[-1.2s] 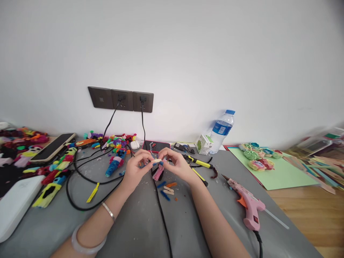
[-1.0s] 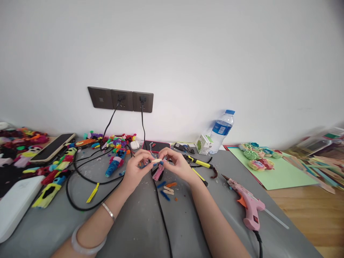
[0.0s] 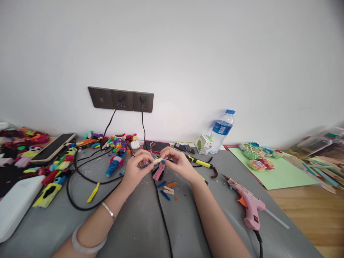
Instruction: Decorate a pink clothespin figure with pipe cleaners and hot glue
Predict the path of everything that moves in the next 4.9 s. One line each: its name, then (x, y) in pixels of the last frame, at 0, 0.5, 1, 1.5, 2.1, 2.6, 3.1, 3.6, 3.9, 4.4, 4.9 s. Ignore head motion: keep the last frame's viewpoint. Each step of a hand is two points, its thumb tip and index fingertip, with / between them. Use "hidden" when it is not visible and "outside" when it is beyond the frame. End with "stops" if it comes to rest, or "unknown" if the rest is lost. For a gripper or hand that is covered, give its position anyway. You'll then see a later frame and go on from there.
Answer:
pink hot glue gun: (248, 199) (248, 199) (248, 199) (249, 199) (215, 152) (183, 160) (180, 162) (180, 162) (181, 161) (183, 160) (185, 159)
right hand: (162, 159)/(161, 161) (173, 146)/(175, 157) (212, 172)/(216, 178) (243, 205)/(253, 223) (211, 158)/(199, 162) (183, 168)/(178, 175) (178, 172)/(179, 180) (179, 170)/(183, 182) (181, 170)/(184, 181) (182, 169)/(187, 179) (183, 167)/(189, 179)

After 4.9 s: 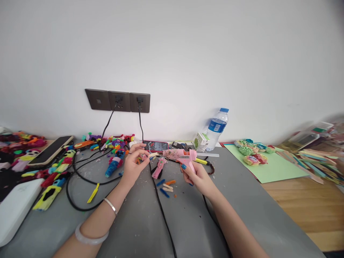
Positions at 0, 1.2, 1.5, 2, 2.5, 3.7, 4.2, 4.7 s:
pink hot glue gun: (182, 156) (181, 157) (181, 158) (183, 156) (226, 148) (241, 194) stops
blue pipe cleaner piece: (164, 193) (164, 193) (164, 193) (164, 193) (164, 193) (164, 193) (162, 194) (163, 150)
right hand: (181, 164)/(186, 175) (182, 166)/(185, 176) (182, 165)/(186, 176) (181, 166)/(188, 175) (226, 152)/(216, 166) (174, 190)/(170, 192) (171, 191)/(166, 196) (162, 149)/(163, 150)

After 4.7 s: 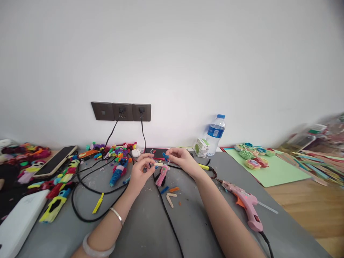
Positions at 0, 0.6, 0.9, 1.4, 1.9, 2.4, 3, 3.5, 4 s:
blue pipe cleaner piece: (165, 156) (162, 163) (161, 164) stops
right hand: (165, 155)/(165, 157) (162, 162)/(163, 163) (161, 163)/(161, 165) (160, 165)/(161, 167) (161, 162)/(162, 164) (161, 163)/(161, 165) stops

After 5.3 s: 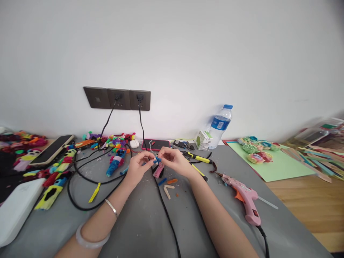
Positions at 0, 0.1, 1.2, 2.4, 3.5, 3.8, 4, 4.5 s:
left hand: (155, 160)/(155, 159) (155, 159)/(155, 159) (152, 155)/(149, 154) (152, 155)/(151, 155) (152, 157)/(152, 157) stops
right hand: (158, 158)/(159, 160) (158, 158)/(159, 160) (159, 155)/(155, 155) (160, 155)/(159, 153) (160, 157)/(159, 156) stops

